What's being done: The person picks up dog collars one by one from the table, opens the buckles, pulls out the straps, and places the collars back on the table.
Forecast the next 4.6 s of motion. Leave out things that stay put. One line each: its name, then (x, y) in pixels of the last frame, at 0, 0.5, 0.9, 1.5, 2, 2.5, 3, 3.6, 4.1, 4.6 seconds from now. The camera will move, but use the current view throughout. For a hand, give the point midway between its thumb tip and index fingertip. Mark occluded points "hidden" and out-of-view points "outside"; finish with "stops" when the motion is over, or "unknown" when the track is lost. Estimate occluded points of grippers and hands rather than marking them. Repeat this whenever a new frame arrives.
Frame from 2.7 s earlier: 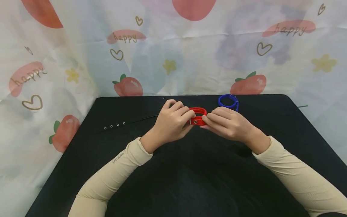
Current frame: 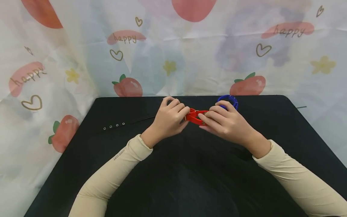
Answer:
red dog collar: (195, 117) (195, 114) (195, 126) (196, 125) (199, 122) (200, 121) (198, 123) (199, 121) (201, 124) (201, 120)
left hand: (194, 114) (193, 115) (199, 123) (196, 122) (204, 126) (200, 121) (203, 124) (200, 123) (202, 125) (200, 122)
right hand: (206, 121) (201, 138) (206, 128) (208, 127) (207, 124) (210, 123) (208, 123) (209, 122) (211, 126) (215, 121)

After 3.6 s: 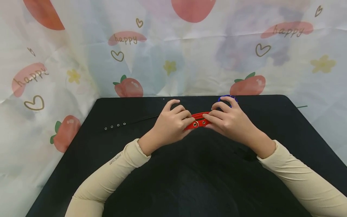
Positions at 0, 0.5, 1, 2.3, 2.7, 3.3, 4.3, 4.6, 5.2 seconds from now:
red dog collar: (199, 121) (201, 123) (201, 119) (200, 120) (200, 123) (200, 122) (199, 122) (199, 122) (200, 128)
right hand: (209, 121) (211, 125) (215, 120) (215, 121) (210, 122) (210, 123) (211, 121) (214, 121) (215, 128)

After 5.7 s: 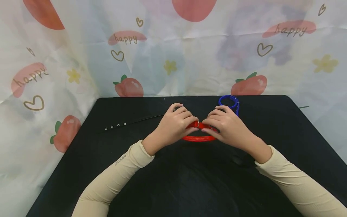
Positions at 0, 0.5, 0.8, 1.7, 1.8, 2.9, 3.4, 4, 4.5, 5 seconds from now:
red dog collar: (199, 133) (200, 130) (200, 130) (185, 132) (184, 138) (181, 121) (168, 112) (151, 125) (146, 128) (145, 129)
left hand: (203, 124) (201, 124) (196, 124) (190, 117) (194, 121) (183, 122) (144, 119) (135, 130) (141, 133) (145, 134)
right hand: (208, 128) (211, 122) (217, 121) (221, 132) (218, 129) (225, 114) (219, 105) (199, 116) (196, 116) (191, 117)

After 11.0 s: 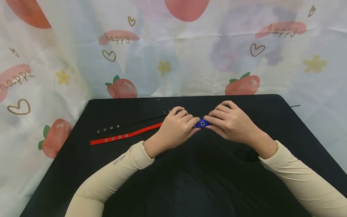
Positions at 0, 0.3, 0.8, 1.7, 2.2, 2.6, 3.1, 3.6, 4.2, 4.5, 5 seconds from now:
blue dog collar: (202, 124) (198, 123) (195, 120) (196, 121) (196, 117) (194, 117) (192, 117) (193, 118) (190, 114) (194, 120) (197, 130)
left hand: (205, 123) (202, 122) (199, 119) (200, 120) (199, 119) (197, 118) (194, 118) (194, 118) (188, 114) (197, 122) (198, 132)
right hand: (211, 122) (207, 121) (204, 121) (206, 121) (203, 123) (199, 122) (202, 122) (204, 122) (206, 127) (200, 138) (209, 128)

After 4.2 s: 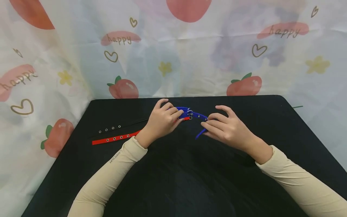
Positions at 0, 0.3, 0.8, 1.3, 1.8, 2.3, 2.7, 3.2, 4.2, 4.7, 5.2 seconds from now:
blue dog collar: (191, 115) (195, 121) (199, 130) (196, 128) (200, 129) (197, 129) (196, 127) (197, 127) (189, 125) stops
left hand: (190, 115) (198, 122) (199, 132) (203, 130) (199, 128) (199, 125) (196, 122) (195, 124) (190, 124) stops
right hand: (207, 128) (201, 138) (210, 128) (207, 127) (209, 127) (204, 126) (210, 127) (205, 126) (204, 127) (200, 123) (199, 120)

